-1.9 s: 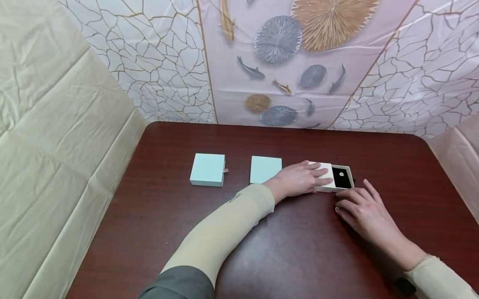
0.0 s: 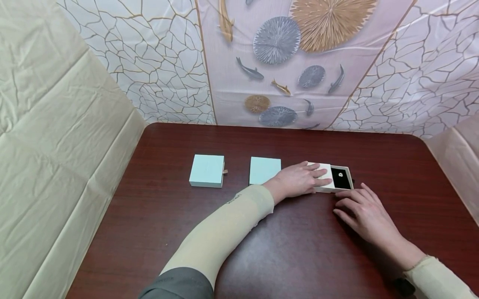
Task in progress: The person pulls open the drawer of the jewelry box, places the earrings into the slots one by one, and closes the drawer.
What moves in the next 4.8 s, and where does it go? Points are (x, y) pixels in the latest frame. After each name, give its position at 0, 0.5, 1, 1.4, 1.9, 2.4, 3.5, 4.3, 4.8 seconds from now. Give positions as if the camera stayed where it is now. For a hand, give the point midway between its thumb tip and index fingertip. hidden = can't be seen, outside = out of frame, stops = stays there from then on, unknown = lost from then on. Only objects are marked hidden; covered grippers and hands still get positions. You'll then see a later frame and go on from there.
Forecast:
right hand: (337, 208) (337, 209) (342, 207) (348, 199) (354, 186) (351, 179) (346, 180) stops

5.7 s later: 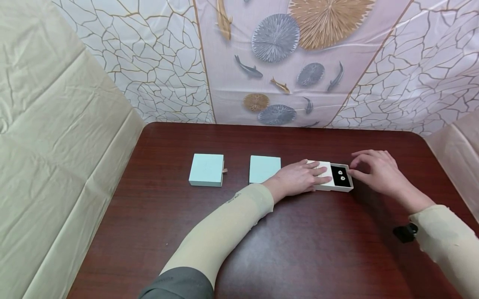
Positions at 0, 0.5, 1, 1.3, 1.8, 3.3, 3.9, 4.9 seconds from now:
white jewelry box drawer with black lining: (341, 177) (341, 177) (341, 177) (341, 177) (341, 177) (336, 176) (333, 175) (331, 175)
right hand: (353, 171) (357, 171) (357, 174) (356, 177) (354, 178) (345, 176) (340, 176) (337, 176)

